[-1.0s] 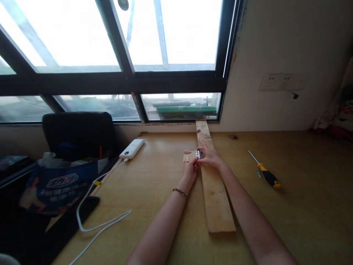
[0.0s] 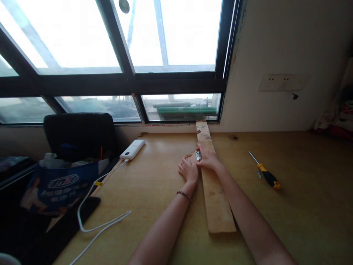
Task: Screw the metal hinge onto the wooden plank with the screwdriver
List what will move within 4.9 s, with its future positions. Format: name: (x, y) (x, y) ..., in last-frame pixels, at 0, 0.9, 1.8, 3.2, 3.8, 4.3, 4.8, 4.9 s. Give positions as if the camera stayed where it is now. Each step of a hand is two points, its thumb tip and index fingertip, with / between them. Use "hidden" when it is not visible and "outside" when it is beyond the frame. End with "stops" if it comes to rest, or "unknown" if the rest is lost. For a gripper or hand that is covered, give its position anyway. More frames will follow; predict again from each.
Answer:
yellow and black screwdriver: (267, 174) (262, 167) (240, 174) (165, 132) (181, 134) (183, 134) stops
left hand: (191, 162)/(187, 158) (197, 159)/(189, 150) (232, 172)/(237, 161) (173, 128)/(169, 129) (187, 130)/(182, 131) (189, 132)/(184, 133) (194, 136)/(187, 133) (193, 137)/(186, 133)
right hand: (197, 163)/(197, 144) (265, 169)/(265, 166) (241, 167)/(236, 165) (197, 163)/(200, 139) (197, 163)/(199, 146) (197, 163)/(199, 148) stops

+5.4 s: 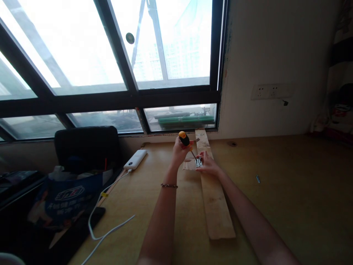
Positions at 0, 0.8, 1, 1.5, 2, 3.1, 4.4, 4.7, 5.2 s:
yellow and black screwdriver: (186, 142) (185, 143) (185, 144) (186, 146) (181, 142) (179, 140) (189, 141) (193, 141) (193, 140)
left hand: (194, 147)/(187, 140) (195, 147)/(186, 139) (196, 146)/(182, 137) (192, 152)/(189, 142) (189, 147)/(186, 141) (188, 141)/(183, 139) (197, 144)/(192, 141) (200, 145)/(196, 141) (202, 145)/(195, 141)

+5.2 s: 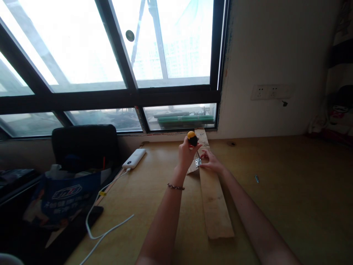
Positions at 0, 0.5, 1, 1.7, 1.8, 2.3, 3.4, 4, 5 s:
yellow and black screwdriver: (193, 140) (194, 141) (194, 141) (189, 140) (191, 140) (199, 138) stops
left hand: (201, 145)/(195, 141) (200, 145)/(197, 141) (200, 147)/(196, 143) (196, 145)/(193, 140) (198, 145)/(194, 140) (201, 147)/(202, 140) (204, 148)/(200, 142) (204, 149)/(203, 142) (203, 149)/(203, 141)

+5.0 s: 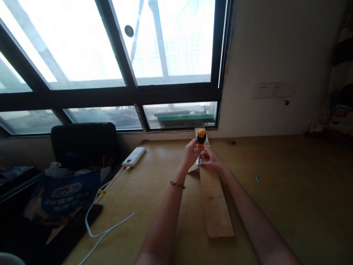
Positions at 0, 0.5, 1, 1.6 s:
yellow and black screwdriver: (201, 139) (196, 136) (203, 160) (243, 170)
left hand: (203, 147)/(204, 140) (199, 143)/(199, 137) (199, 157)/(207, 154) (198, 189)/(205, 180)
right hand: (200, 165)/(201, 150) (200, 165)/(201, 150) (208, 159)/(204, 154) (240, 177)/(240, 176)

